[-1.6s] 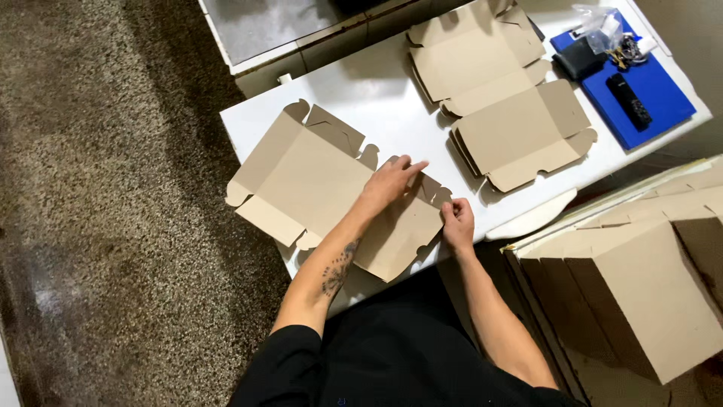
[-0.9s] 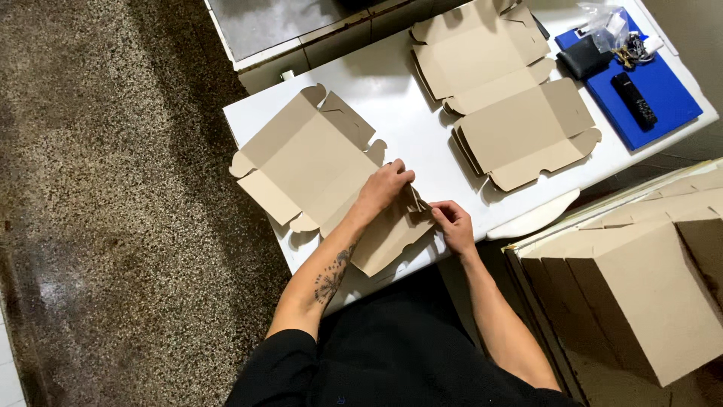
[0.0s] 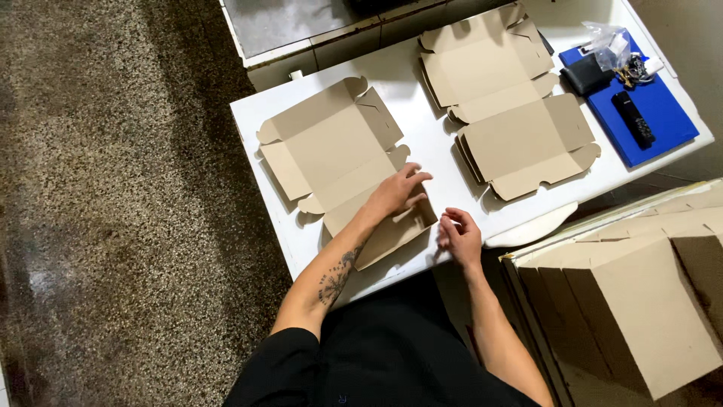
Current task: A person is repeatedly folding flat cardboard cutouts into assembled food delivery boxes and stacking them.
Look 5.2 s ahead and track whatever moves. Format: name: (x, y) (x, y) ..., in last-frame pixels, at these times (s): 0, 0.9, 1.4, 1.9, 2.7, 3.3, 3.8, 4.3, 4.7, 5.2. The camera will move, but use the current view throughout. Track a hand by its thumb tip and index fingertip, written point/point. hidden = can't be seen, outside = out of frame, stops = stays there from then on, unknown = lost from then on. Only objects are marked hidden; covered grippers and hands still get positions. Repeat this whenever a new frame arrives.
brown cardboard food box: (348, 175) (360, 153) (366, 160) (356, 154) (350, 162) (357, 158) (341, 144) (348, 148) (345, 164) (344, 165)
left hand: (425, 195)/(426, 184) (312, 185)/(317, 187) (325, 221)/(329, 211) (347, 223)/(351, 210) (306, 242)/(309, 236) (329, 230)/(324, 230) (269, 230)/(283, 213) (350, 209)/(351, 211) (376, 206)/(379, 208) (375, 210)/(379, 210)
right hand: (444, 216)/(444, 213) (375, 237)/(371, 226) (383, 212)/(373, 203) (369, 205)/(358, 195) (340, 222)/(340, 222) (344, 221)/(346, 221) (423, 166)/(416, 149) (379, 244)/(379, 238) (423, 215)/(422, 213) (415, 215)/(416, 212)

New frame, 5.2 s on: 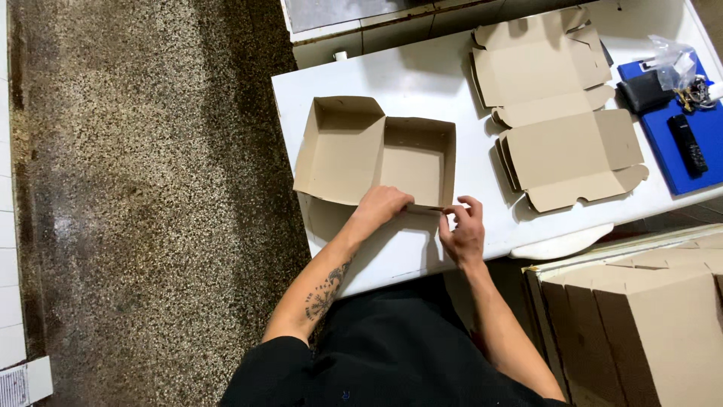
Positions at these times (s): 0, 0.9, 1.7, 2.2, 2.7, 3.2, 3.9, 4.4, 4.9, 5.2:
brown cardboard food box: (378, 156) (378, 158) (381, 158) (384, 161) (388, 163) (419, 170) (411, 173) (423, 182) (652, 315) (701, 354)
left hand: (402, 206)/(407, 207) (367, 211)/(369, 209) (379, 215)/(373, 219) (384, 216)/(383, 220) (330, 181)/(324, 199) (375, 221)/(388, 188) (399, 223)/(390, 202) (386, 204)/(392, 189) (607, 281)/(625, 253) (684, 322)/(687, 298)
right hand: (443, 216)/(445, 213) (408, 218)/(405, 213) (408, 219)/(406, 216) (409, 218)/(406, 215) (445, 211)/(468, 193) (424, 223)/(435, 205) (462, 180)/(467, 175) (471, 211)/(472, 224) outside outside

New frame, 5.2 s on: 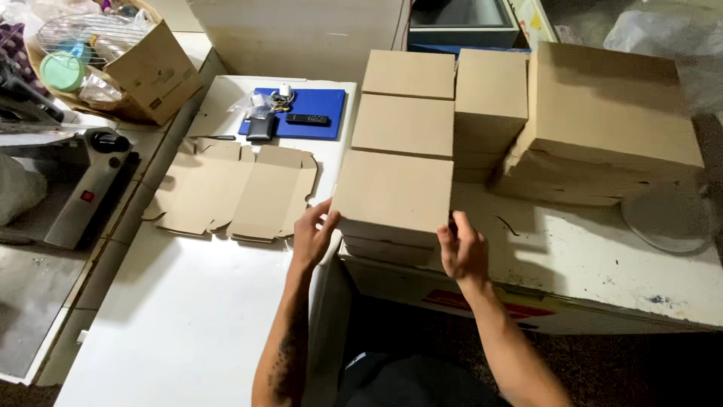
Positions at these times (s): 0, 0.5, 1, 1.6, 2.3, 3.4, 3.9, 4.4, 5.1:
brown cardboard food box: (235, 189) (235, 189) (235, 189) (235, 189) (230, 188) (177, 363) (174, 371) (164, 373) (194, 366)
left hand: (339, 211)/(335, 197) (344, 206)/(338, 192) (322, 252)/(314, 234) (235, 366)/(233, 361) (213, 355)/(221, 356) (223, 397)/(220, 397) (213, 362)/(213, 356) (201, 348)/(205, 346) (231, 352)/(244, 360)
right hand: (443, 229)/(447, 227) (450, 229)/(448, 212) (436, 273)/(435, 266) (287, 282)/(291, 278) (244, 229)/(247, 226) (245, 355)/(236, 369) (271, 302)/(243, 297) (233, 312)/(226, 314) (212, 290)/(214, 269)

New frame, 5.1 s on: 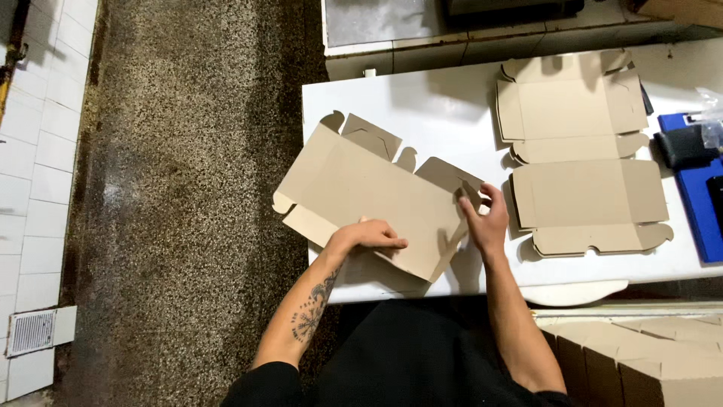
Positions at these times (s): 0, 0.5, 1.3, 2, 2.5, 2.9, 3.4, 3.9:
brown cardboard food box: (378, 198) (375, 200) (370, 191) (376, 184) (374, 179) (382, 172) stops
left hand: (410, 248)/(401, 256) (433, 201)/(456, 173) (428, 201)/(436, 191) (426, 198)/(432, 184) (434, 205)/(438, 187) (442, 212)/(443, 194) (449, 206)/(446, 181) (448, 208)/(440, 177)
right hand: (461, 197)/(481, 187) (477, 222)/(479, 219) (463, 227)/(464, 232) (455, 232)/(458, 237) (453, 224)/(456, 233) (444, 224)/(446, 224) (446, 229)/(445, 226) (454, 239)/(452, 233)

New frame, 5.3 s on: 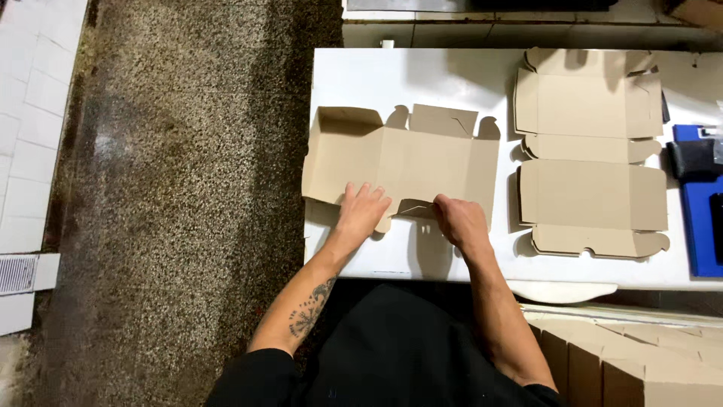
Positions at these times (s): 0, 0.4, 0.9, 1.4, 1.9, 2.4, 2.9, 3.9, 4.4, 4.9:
brown cardboard food box: (401, 164) (405, 160) (415, 158) (416, 155) (418, 157) (412, 155) (414, 154) (405, 152) (405, 158) (434, 154)
left hand: (379, 210)/(384, 205) (396, 202)/(392, 206) (412, 205)/(416, 206) (401, 202)/(418, 198) (423, 216)/(427, 211) (428, 219)/(425, 210) (432, 213)/(426, 214) (378, 191)/(372, 187) (411, 208)/(417, 192) (396, 202)/(402, 196)
right hand: (437, 211)/(440, 209) (435, 214)/(435, 212) (437, 217)/(434, 213) (455, 228)/(455, 203) (481, 232)/(479, 226) (455, 216)/(457, 194) (458, 218)/(467, 198) (488, 221)/(504, 200) (430, 234)/(427, 214) (415, 215)/(410, 197)

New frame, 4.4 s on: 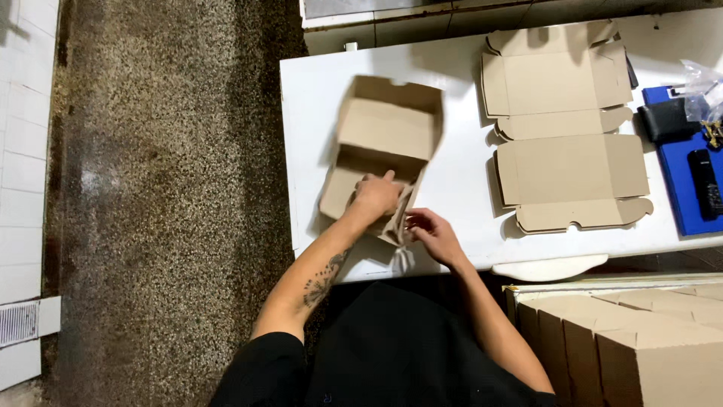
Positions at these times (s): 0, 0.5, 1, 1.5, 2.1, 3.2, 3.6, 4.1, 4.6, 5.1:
brown cardboard food box: (382, 156) (408, 150) (411, 144) (411, 142) (412, 143) (415, 140) (416, 141) (409, 140) (406, 141) (409, 146)
left hand: (393, 205)/(398, 189) (377, 201)/(382, 194) (368, 229)/(370, 203) (364, 219)/(360, 217) (359, 213)/(360, 212) (400, 202)/(402, 191) (393, 201)/(395, 191) (403, 202)/(404, 195) (408, 208)/(409, 200) (411, 207)/(414, 199)
right hand: (414, 229)/(409, 209) (397, 212)/(389, 194) (393, 200)/(393, 175) (389, 213)/(378, 201) (392, 207)/(388, 206) (429, 195)/(427, 188) (424, 188)/(428, 190) (415, 196)/(413, 196) (416, 202)/(415, 193) (440, 175)/(452, 170)

